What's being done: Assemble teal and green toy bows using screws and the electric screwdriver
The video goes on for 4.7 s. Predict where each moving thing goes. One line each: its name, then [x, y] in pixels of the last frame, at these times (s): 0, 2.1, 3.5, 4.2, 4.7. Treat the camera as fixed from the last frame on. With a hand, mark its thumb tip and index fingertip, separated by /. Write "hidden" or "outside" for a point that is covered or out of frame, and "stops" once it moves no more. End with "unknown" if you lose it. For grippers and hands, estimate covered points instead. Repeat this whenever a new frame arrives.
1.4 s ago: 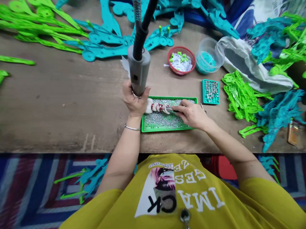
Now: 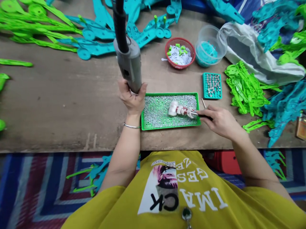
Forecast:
grey electric screwdriver: [131, 67] [137, 67] [131, 72] [134, 73] [113, 62]
cloth-wrapped tool with black handle: [192, 113] [195, 107] [215, 113] [226, 79] [226, 82]
left hand: [144, 84]/[132, 81] [147, 85]/[137, 80] [146, 85]/[135, 82] [148, 86]/[138, 85] [134, 81]/[122, 80]
right hand: [201, 117]/[196, 112] [204, 110]/[199, 107] [222, 119]/[215, 116] [225, 87]/[226, 81] [170, 125]/[168, 125]

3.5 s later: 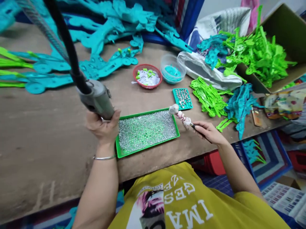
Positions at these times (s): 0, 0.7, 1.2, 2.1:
grey electric screwdriver: [98, 101] [101, 101] [74, 95] [86, 96]
cloth-wrapped tool with black handle: [188, 123] [193, 91] [191, 95] [191, 95]
green tray of screws: [147, 131] [147, 131] [147, 128] [148, 117]
left hand: [117, 110]/[105, 109] [119, 111]/[108, 112] [102, 110]/[88, 111] [107, 110]/[92, 111]
right hand: [195, 126]/[190, 125] [194, 98]/[194, 93] [150, 144]/[148, 144] [153, 134]/[151, 136]

